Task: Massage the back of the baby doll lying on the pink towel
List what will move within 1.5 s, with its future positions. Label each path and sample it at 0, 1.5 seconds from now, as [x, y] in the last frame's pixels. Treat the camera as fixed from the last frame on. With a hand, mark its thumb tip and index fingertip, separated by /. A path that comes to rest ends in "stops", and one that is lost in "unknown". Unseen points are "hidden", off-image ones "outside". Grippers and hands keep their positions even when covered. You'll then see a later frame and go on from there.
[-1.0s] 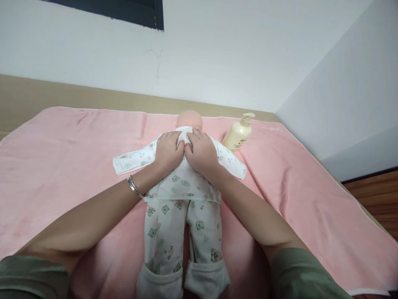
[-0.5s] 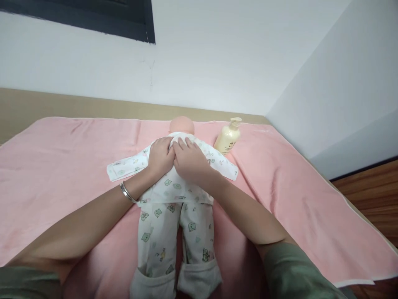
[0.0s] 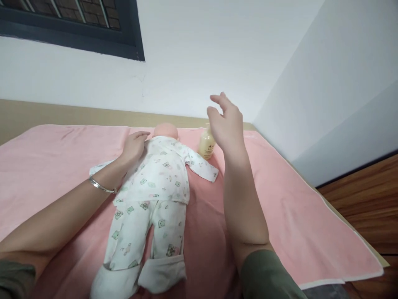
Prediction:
right hand: [210, 109]/[205, 95] [203, 118]/[200, 126]

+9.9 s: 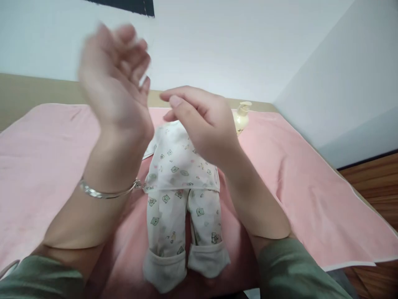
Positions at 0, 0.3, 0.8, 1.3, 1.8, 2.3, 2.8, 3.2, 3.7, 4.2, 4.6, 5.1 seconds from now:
left hand: [88, 33]/[132, 26] [178, 99]/[186, 106] [179, 122]/[187, 119] [179, 130]/[183, 124] [175, 131]/[179, 124] [173, 132]/[179, 126] [176, 132]/[179, 125] [180, 129]/[179, 129] [181, 134]/[182, 133] [180, 137]/[181, 141] [180, 131]/[181, 132] [180, 130]/[179, 126]
right hand: [175, 95]/[155, 109] [187, 114]/[176, 119] [184, 124]/[176, 119] [186, 127]/[187, 117] [185, 131]/[183, 120] [181, 135]/[177, 124] [186, 134]/[181, 128] [186, 139]/[187, 130] [187, 133]/[186, 127] [187, 129]/[190, 121] [187, 137]/[187, 139] [188, 129]/[189, 124]

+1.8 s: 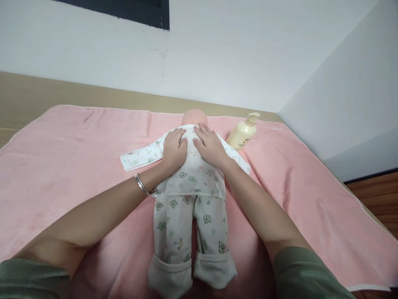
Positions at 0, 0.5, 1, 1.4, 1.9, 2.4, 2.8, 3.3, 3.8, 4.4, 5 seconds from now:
left hand: [183, 137]/[187, 130] [182, 138]/[188, 132] [185, 138]/[188, 131] [189, 136]/[187, 135] [189, 140]/[190, 139] [189, 143]/[189, 147] [189, 137]/[189, 138] [189, 137]/[187, 132] [191, 142]/[191, 142] [192, 144]/[193, 139] [192, 143]/[193, 134]
right hand: [194, 138]/[192, 126] [190, 142]/[186, 130] [194, 140]/[190, 134] [194, 145]/[195, 136] [195, 139]/[195, 133] [196, 136]/[198, 128] [196, 143]/[195, 145] [197, 136]/[197, 131] [197, 137]/[198, 131] [196, 136]/[199, 127] [197, 136]/[202, 131]

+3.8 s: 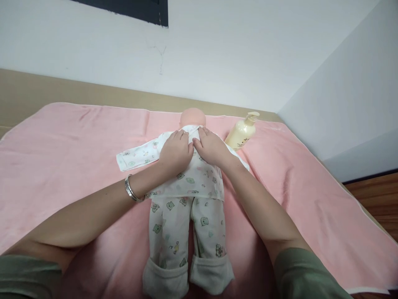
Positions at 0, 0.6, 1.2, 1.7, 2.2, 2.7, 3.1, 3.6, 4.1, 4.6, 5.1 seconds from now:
left hand: [189, 142]/[189, 142] [190, 144]/[191, 138] [190, 143]/[191, 134] [190, 144]/[191, 146] [186, 136]/[188, 138] [186, 135]/[188, 133] [186, 135]/[189, 136] [186, 138]/[188, 132] [184, 139]/[186, 131] [191, 149]/[192, 137] [189, 143]/[189, 137]
right hand: [195, 137]/[197, 131] [194, 135]/[198, 127] [195, 136]/[200, 131] [196, 134]/[198, 131] [191, 142]/[190, 134] [192, 140]/[193, 130] [192, 141]/[193, 128] [194, 138]/[192, 130] [191, 145]/[191, 134] [194, 137]/[201, 128] [195, 136]/[198, 129]

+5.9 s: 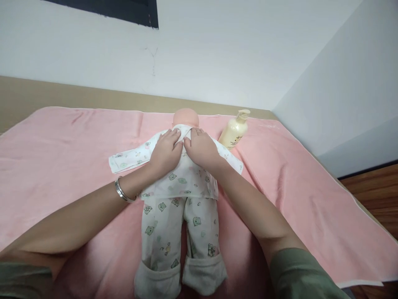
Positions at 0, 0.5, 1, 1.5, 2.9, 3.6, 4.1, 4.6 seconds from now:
left hand: [180, 141]/[184, 134] [178, 136]/[179, 130] [178, 136]/[179, 130] [180, 142]/[182, 133] [177, 136]/[178, 139] [178, 138]/[181, 139] [178, 136]/[178, 143] [176, 137]/[181, 137]
right hand: [186, 136]/[191, 132] [186, 136]/[187, 128] [186, 136]/[186, 130] [186, 137]/[187, 127] [186, 142]/[187, 136] [186, 142]/[185, 134] [182, 145]/[187, 133] [191, 136]/[189, 122]

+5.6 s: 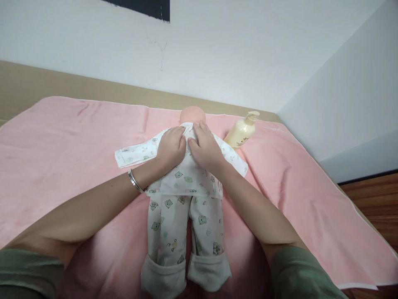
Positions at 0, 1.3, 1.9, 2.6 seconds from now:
left hand: [182, 136]/[188, 132] [217, 115]/[221, 120] [237, 109]/[247, 104] [198, 106]/[213, 98]
right hand: [191, 137]/[191, 123] [239, 105]/[226, 123] [247, 109]/[243, 107] [250, 108]/[241, 108]

